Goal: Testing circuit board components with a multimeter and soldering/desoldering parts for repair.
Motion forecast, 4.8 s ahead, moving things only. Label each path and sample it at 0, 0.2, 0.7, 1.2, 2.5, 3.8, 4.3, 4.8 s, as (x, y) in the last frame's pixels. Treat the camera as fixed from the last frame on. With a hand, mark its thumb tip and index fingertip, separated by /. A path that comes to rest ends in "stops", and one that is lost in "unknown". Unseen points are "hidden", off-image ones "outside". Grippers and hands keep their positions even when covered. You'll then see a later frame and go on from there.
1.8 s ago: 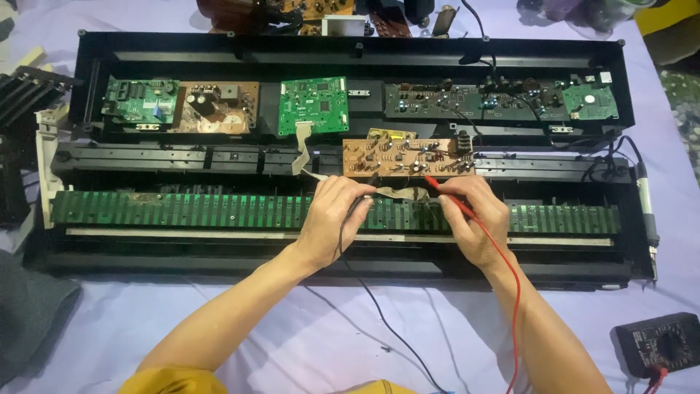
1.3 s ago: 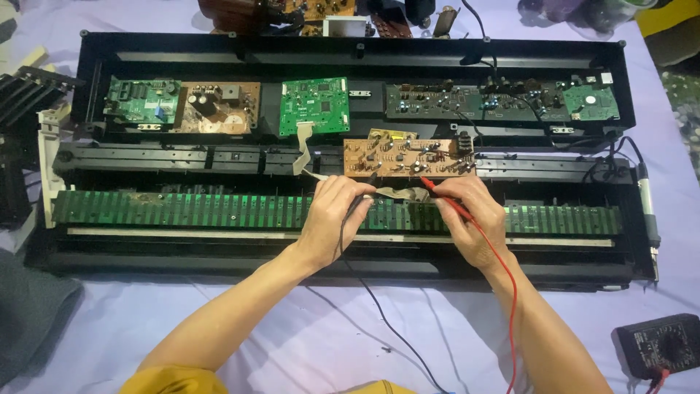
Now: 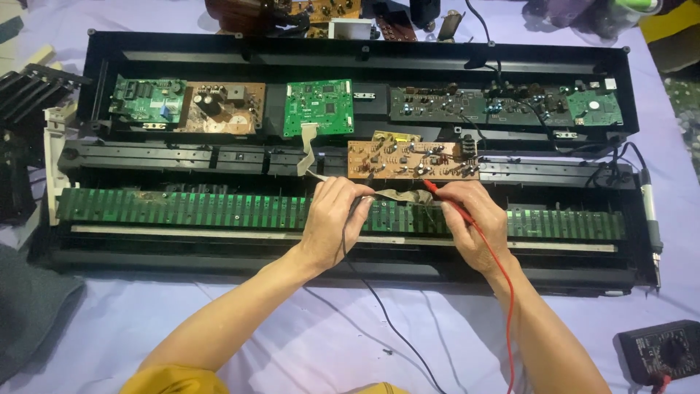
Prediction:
black multimeter probe: (362, 193) (363, 192) (363, 192) (363, 192) (367, 195) (385, 193) (462, 325) (457, 343)
red multimeter probe: (442, 195) (443, 195) (445, 196) (449, 194) (450, 192) (477, 188) (631, 273) (564, 362)
left hand: (371, 197)/(373, 193) (371, 198)/(373, 195) (371, 199)/(372, 196) (372, 199)/(372, 195) (376, 202)/(376, 199) (388, 217)/(395, 214) (496, 322)/(488, 314) (479, 263)/(484, 277)
right hand: (444, 203)/(437, 195) (444, 203)/(437, 195) (446, 201)/(440, 194) (451, 196)/(445, 189) (452, 197)/(446, 191) (470, 205)/(460, 198) (606, 280)/(617, 259) (643, 276)/(638, 267)

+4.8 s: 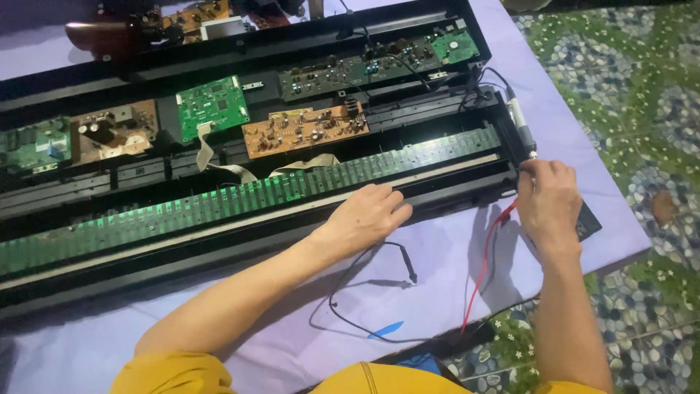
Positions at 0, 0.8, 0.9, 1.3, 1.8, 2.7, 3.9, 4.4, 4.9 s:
small white-handled paintbrush: (505, 194) hidden hidden hidden (461, 205) (489, 212) stops
left hand: (391, 202)/(397, 212) (348, 264)/(358, 266) (339, 264)/(350, 263) (314, 270)/(327, 268) (176, 174)/(182, 174) (181, 231)/(158, 208) (293, 210)/(283, 179) (347, 191)/(345, 169) (344, 189)/(344, 166)
right hand: (527, 174)/(523, 168) (489, 224)/(491, 204) (490, 225)/(491, 203) (482, 207)/(480, 190) (480, 209)/(476, 184) (506, 176)/(499, 169) (442, 166)/(443, 147) (490, 181)/(489, 167) (511, 209)/(509, 201)

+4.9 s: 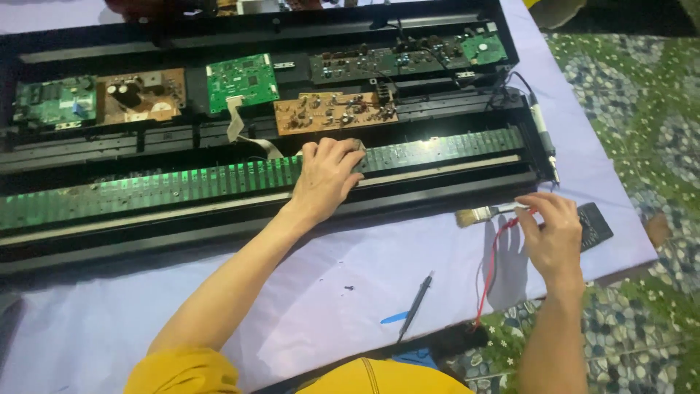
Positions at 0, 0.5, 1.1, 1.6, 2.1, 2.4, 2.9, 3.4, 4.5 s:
white-handled soldering iron: (544, 134) (544, 134) (544, 134) (552, 136) (544, 109) (464, 116) (415, 79) (421, 71) (432, 69)
left hand: (358, 176)/(361, 152) (359, 175)/(362, 153) (361, 175)/(363, 154) (359, 177)/(360, 154) (365, 173)/(359, 146) (364, 176)/(356, 149) (319, 132)/(306, 101) (319, 132)/(299, 104) (321, 139)/(302, 103)
right hand: (520, 209)/(519, 201) (544, 203)/(542, 199) (564, 173)/(561, 173) (551, 138)/(558, 150) (537, 127)/(541, 121) (455, 130)/(458, 123) (410, 91)/(414, 89) (424, 84)/(425, 84) (435, 82)/(434, 86)

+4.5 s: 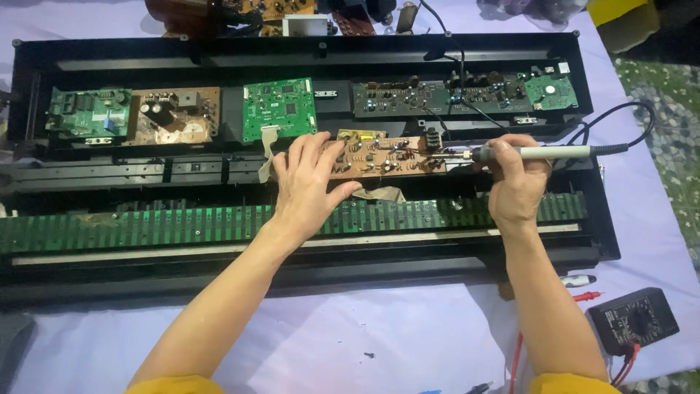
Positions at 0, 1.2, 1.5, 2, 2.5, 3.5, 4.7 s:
white-handled soldering iron: (507, 153) (488, 154) (462, 136) (456, 146) (452, 151) stops
left hand: (358, 187)/(341, 146) (357, 188)/(341, 144) (358, 187)/(341, 143) (359, 183)/(339, 145) (340, 172)/(338, 151) stops
right hand: (497, 141)/(494, 143) (467, 146)/(466, 139) (434, 133)/(433, 129) (430, 142)/(431, 133) (420, 150)/(423, 138) stops

